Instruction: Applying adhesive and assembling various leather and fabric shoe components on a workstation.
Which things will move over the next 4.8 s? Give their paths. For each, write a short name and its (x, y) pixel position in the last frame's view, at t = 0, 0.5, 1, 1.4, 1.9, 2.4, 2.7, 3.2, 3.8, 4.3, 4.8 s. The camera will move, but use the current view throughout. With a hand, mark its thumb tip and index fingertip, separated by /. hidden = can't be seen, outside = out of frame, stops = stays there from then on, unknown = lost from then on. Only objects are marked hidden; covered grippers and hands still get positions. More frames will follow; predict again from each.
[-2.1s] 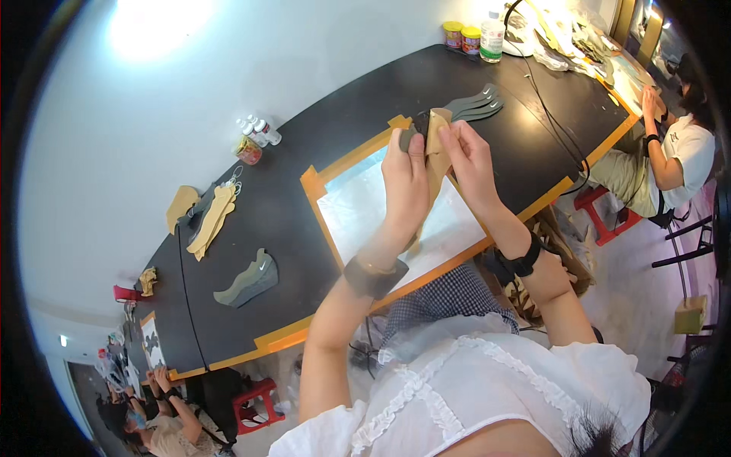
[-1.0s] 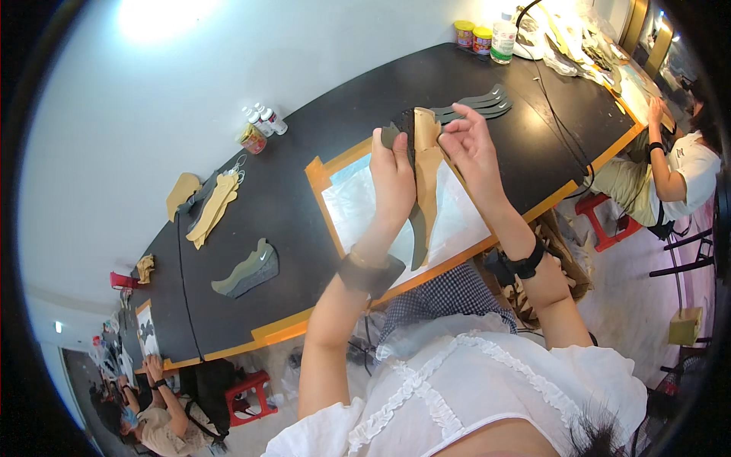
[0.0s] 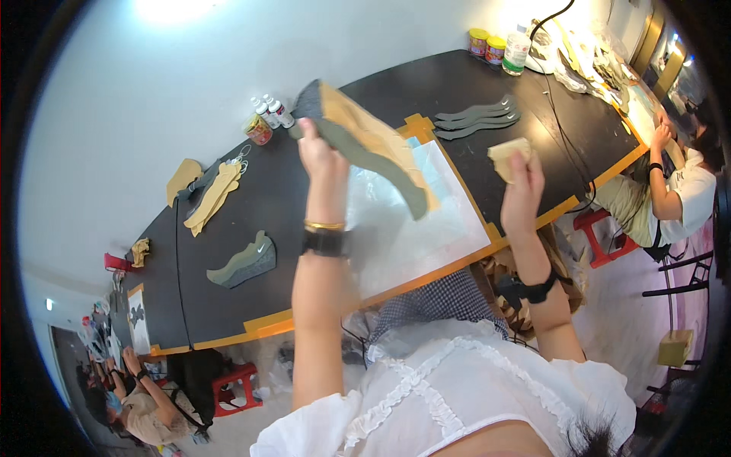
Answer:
green and black mesh shoe panel: (356, 146) (419, 118) (404, 149) (373, 125) (380, 188) (408, 232) stops
tan backing paper: (371, 135) (439, 135) (446, 141) (478, 142) (611, 248) (536, 285) (530, 289) (529, 280) (529, 280) hidden hidden
dark green strip with logo: (477, 128) (477, 128) (477, 128) (477, 128) (477, 128) (483, 124) (488, 126) (515, 142) (473, 165) (498, 196) (446, 258)
left hand: (306, 117)/(326, 107) (408, 120)/(405, 121) (375, 105)/(387, 107) (310, 114)/(323, 111) (388, 149)/(389, 153) (432, 136)/(423, 132) (437, 142)/(427, 137) (408, 131)/(410, 132) (396, 158)/(402, 162) (409, 199)/(415, 198) (373, 269)/(376, 267)
right hand: (513, 150)/(508, 164) (449, 141)/(430, 140) (443, 152)/(442, 151) (500, 157)/(492, 154) (621, 272)/(618, 268) (555, 284)/(545, 293) (550, 286)/(548, 293) (543, 287)/(543, 285) (559, 258)/(566, 249) (519, 253)/(516, 239) (450, 276)/(453, 271)

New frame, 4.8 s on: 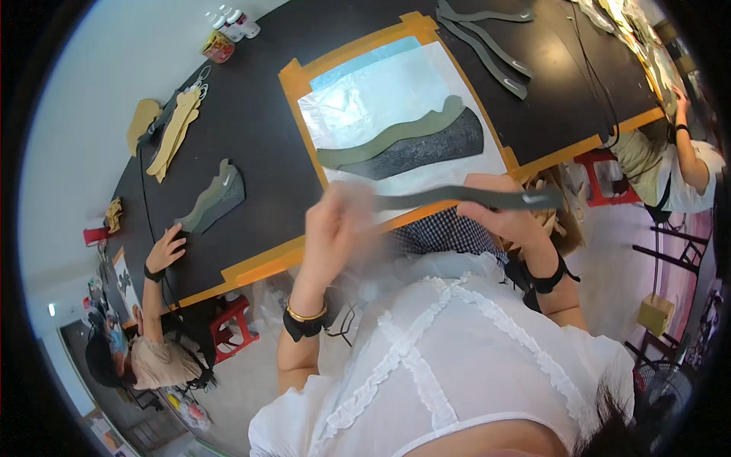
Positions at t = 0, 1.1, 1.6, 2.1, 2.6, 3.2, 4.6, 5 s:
dark green strip with logo: (463, 194) (526, 144) (553, 217) (420, 165) (388, 142) (381, 146) (385, 146) (395, 146)
left hand: (362, 200)/(366, 196) (418, 175)/(417, 171) (487, 204)/(498, 202) (339, 191)/(331, 168) (338, 190)/(335, 170) (338, 204)/(350, 172) (339, 202)/(347, 171) (351, 207)/(359, 167)
right hand: (459, 210)/(461, 203) (493, 177)/(489, 168) (520, 252)/(508, 200) (409, 171)/(418, 171) (383, 148)/(395, 147) (384, 153)/(395, 150) stops

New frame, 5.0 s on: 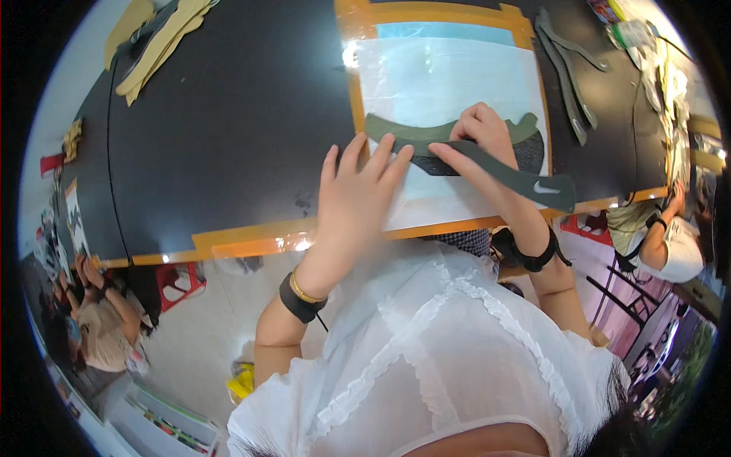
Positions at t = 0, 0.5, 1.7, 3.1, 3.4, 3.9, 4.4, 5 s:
green and black mesh shoe panel: (440, 146) (440, 146) (440, 146) (440, 146) (440, 146) (440, 146) (440, 146) (459, 144)
dark green strip with logo: (480, 157) (553, 145) (606, 171) (596, 159) (586, 167) (565, 183) (565, 183) (494, 164)
left hand: (380, 192)/(408, 152) (365, 180)/(403, 148) (516, 142)/(496, 143) (512, 141)/(499, 135) (501, 149)/(489, 142) (475, 181)/(498, 142) (419, 187)/(435, 142) (366, 141)/(359, 131)
right hand: (439, 146)/(457, 144) (528, 141)/(531, 142) (538, 160)/(537, 156) (546, 157)/(551, 153) (520, 162)/(522, 155) (502, 176)/(510, 146) (498, 176)/(505, 145) (537, 160)/(546, 143)

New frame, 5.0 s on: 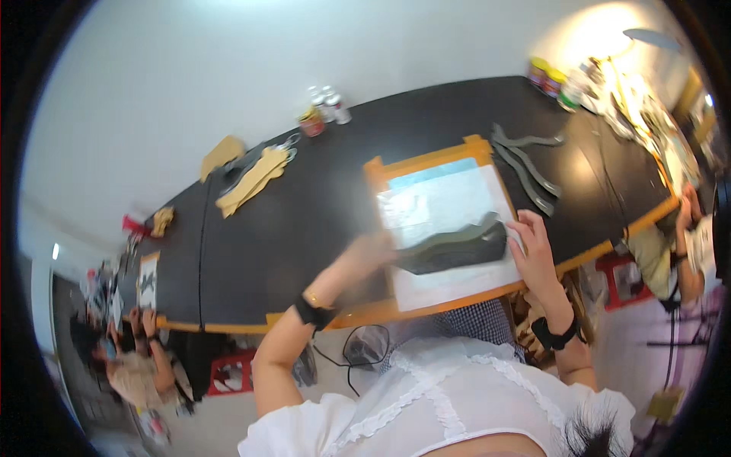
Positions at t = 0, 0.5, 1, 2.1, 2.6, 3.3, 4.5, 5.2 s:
green and black mesh shoe panel: (451, 248) (249, 249) stops
dark green strip with logo: (451, 244) (251, 248) stops
small white bottle: (337, 107) (337, 107) (327, 108) (587, 323) (536, 302) (563, 319) (553, 323) hidden
left hand: (392, 256)/(387, 250) (247, 216)/(247, 210) (339, 109)/(318, 109) (483, 275)/(526, 236) (483, 286)/(516, 239) (485, 285)/(513, 238) (494, 281)/(523, 239) (489, 288)/(517, 245)
right hand: (511, 242)/(512, 226) (559, 259)/(560, 250) (575, 281)/(574, 278) (576, 326)/(587, 323) (528, 305)/(535, 300) (553, 321)/(561, 321) (544, 327)/(547, 329) (545, 286)/(546, 287)

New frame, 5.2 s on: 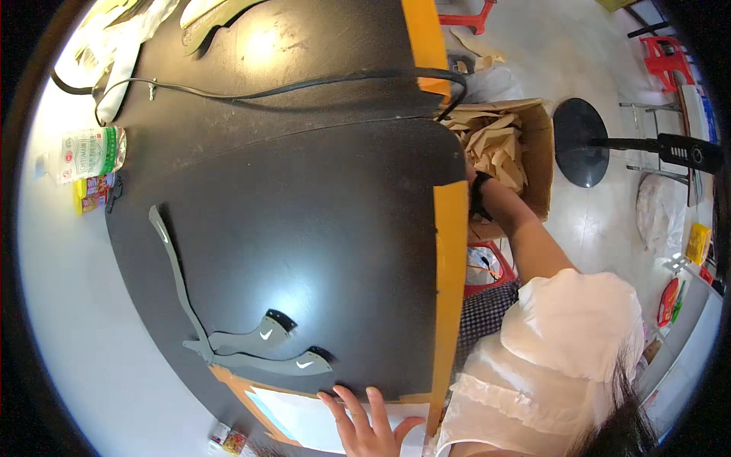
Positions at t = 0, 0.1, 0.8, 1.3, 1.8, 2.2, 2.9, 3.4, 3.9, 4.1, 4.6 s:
small white bottle: hidden hidden hidden (463, 172) (530, 275) outside (231, 420) outside stops
green and black mesh shoe panel: (217, 23) (217, 23) (217, 23) (217, 23) (217, 23) (217, 23) outside outside (349, 437) (343, 420) (345, 412)
tan backing paper: (203, 9) (203, 9) (203, 9) (203, 9) (203, 9) (203, 9) outside outside outside (354, 447) (338, 404)
left hand: (418, 422)/(368, 389) (419, 420)/(367, 386) (418, 426)/(371, 395) (407, 414)/(346, 386) (380, 423)/(352, 422) outside (236, 419)/(223, 422) (268, 455)/(253, 446) outside/(364, 449) (387, 456)/(393, 443) outside
right hand: (419, 146)/(420, 141) (437, 153)/(441, 148) (426, 198)/(424, 188) (450, 182)/(452, 171) (545, 246)/(535, 225) outside outside outside outside outside (326, 415)/(355, 405)

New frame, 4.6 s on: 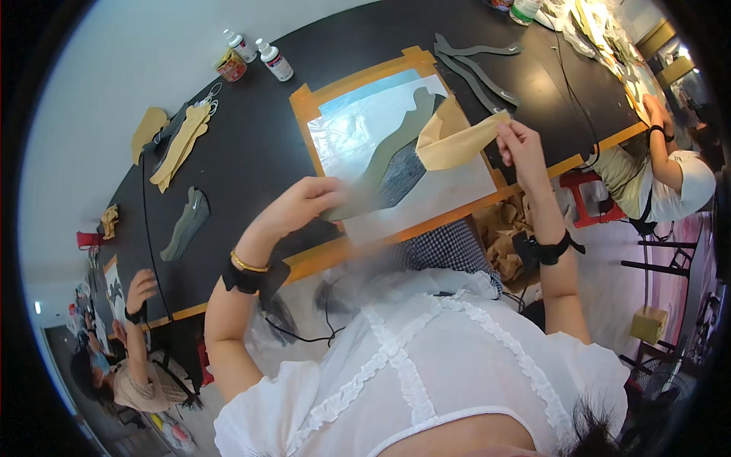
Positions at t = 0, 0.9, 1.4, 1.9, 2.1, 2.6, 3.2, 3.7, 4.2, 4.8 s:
dark green strip with logo: (472, 81) (472, 81) (467, 84) (544, 114) (484, 192) (426, 190) (406, 172) (403, 179) stops
green and black mesh shoe panel: (394, 160) (404, 177) stops
tan backing paper: (455, 141) (560, 229) (520, 249) (521, 243) hidden hidden hidden hidden hidden hidden
left hand: (345, 195)/(346, 205) (373, 137)/(375, 128) (475, 112)/(486, 107) (541, 128)/(544, 120) (545, 210)/(547, 198) (362, 222)/(359, 207) (344, 215)/(336, 192) (349, 217)/(348, 196) (351, 218)/(340, 199) (352, 218)/(350, 201)
right hand: (498, 124)/(499, 143) (590, 251)/(584, 258) (537, 253)/(547, 245) (526, 221)/(530, 198) (487, 212)/(490, 188) (434, 194)/(426, 181) (380, 179)/(379, 174) (384, 187)/(381, 181) stops

